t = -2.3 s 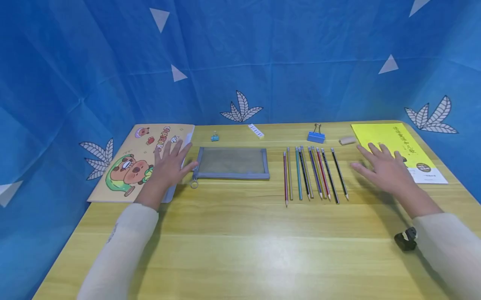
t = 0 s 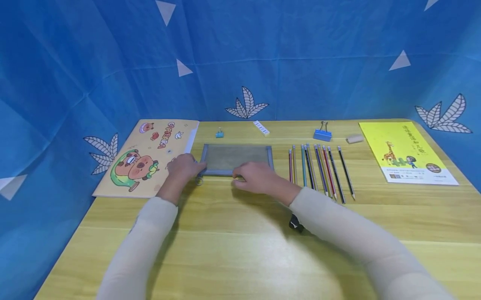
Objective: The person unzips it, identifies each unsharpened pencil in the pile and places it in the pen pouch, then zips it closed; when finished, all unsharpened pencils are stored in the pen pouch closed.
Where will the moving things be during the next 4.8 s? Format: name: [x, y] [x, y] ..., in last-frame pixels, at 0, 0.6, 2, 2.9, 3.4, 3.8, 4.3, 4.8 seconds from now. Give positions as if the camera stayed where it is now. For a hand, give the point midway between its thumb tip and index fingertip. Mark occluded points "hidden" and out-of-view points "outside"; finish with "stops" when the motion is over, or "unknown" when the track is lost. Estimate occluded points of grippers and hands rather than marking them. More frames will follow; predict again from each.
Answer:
gray mesh pen pouch: [238, 160] [238, 160] [242, 155] [241, 154] [236, 148] [241, 156] [240, 158] [232, 159]
right hand: [235, 181] [226, 181] [207, 179] [213, 178] [218, 174] [222, 176] [231, 177] [244, 174]

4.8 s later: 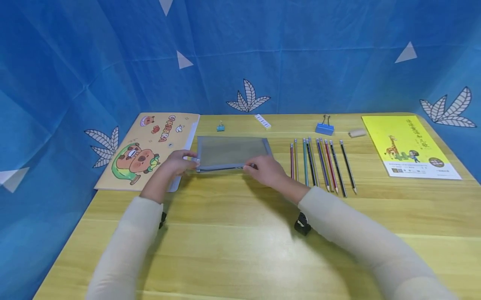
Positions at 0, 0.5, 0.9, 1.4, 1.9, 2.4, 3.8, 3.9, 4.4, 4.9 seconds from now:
left hand: [201, 160] [194, 162] [195, 163] [194, 164] [194, 164] [195, 166] [212, 167] [213, 169] [209, 167] [223, 172]
right hand: [245, 168] [262, 167] [266, 166] [272, 166] [274, 165] [275, 165] [277, 167] [277, 167] [280, 164] [290, 163]

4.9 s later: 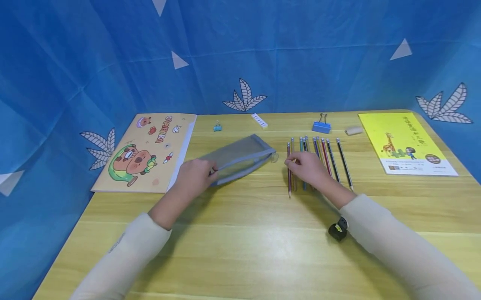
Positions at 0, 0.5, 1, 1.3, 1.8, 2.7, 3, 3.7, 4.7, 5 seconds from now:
dark blue unsharpened pencil: [334, 165] [334, 165] [334, 165] [334, 165] [344, 168] [344, 170] [344, 168] [300, 172] [257, 166] [248, 162]
right hand: [287, 162] [314, 162] [341, 161] [340, 162] [336, 165] [336, 168] [335, 162] [295, 165] [253, 160] [245, 156]

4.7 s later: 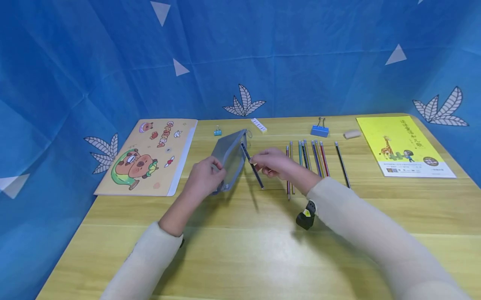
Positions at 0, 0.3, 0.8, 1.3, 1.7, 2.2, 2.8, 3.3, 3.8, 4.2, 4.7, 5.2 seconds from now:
dark blue unsharpened pencil: [253, 166] [245, 162] [239, 165] hidden hidden hidden hidden hidden hidden hidden hidden hidden
yellow unsharpened pencil: [322, 162] [322, 162] [322, 162] [322, 162] [322, 162] [322, 162] [322, 162] [325, 167] [324, 168] [324, 159] [307, 158] [273, 165]
right hand: [252, 163] [245, 159] [241, 158] [241, 161] [273, 160] [314, 164] [324, 166] [324, 169] [323, 170] [325, 157] [309, 154] [277, 163]

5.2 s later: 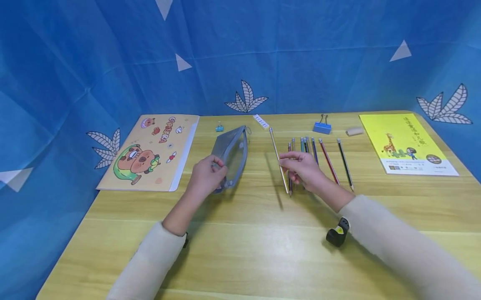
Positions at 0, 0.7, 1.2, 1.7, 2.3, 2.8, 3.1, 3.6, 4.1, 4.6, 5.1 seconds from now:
yellow unsharpened pencil: [279, 160] [243, 162] [238, 167] hidden hidden hidden hidden hidden hidden hidden hidden
yellow unsharpened pencil: [309, 146] [309, 146] [309, 146] [309, 146] [309, 146] [309, 146] [309, 146] [310, 161] [308, 161] [304, 152] [292, 153]
right hand: [280, 160] [247, 161] [240, 158] [254, 156] [294, 155] [312, 159] [314, 162] [312, 164] [312, 165] [306, 152] [294, 154]

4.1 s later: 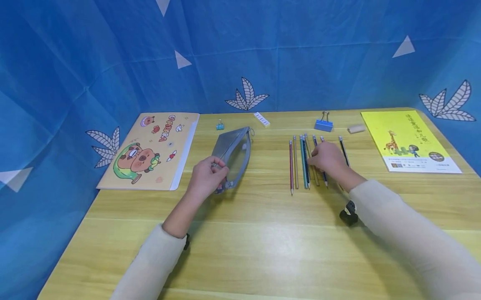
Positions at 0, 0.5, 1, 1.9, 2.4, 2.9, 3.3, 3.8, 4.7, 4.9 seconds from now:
yellow unsharpened pencil: [313, 161] [309, 151] [296, 154] [249, 163] [240, 167] hidden hidden hidden hidden hidden
right hand: [313, 163] [308, 151] [296, 153] [249, 162] [240, 159] [245, 158] [274, 155] [301, 159] [305, 168] [306, 167]

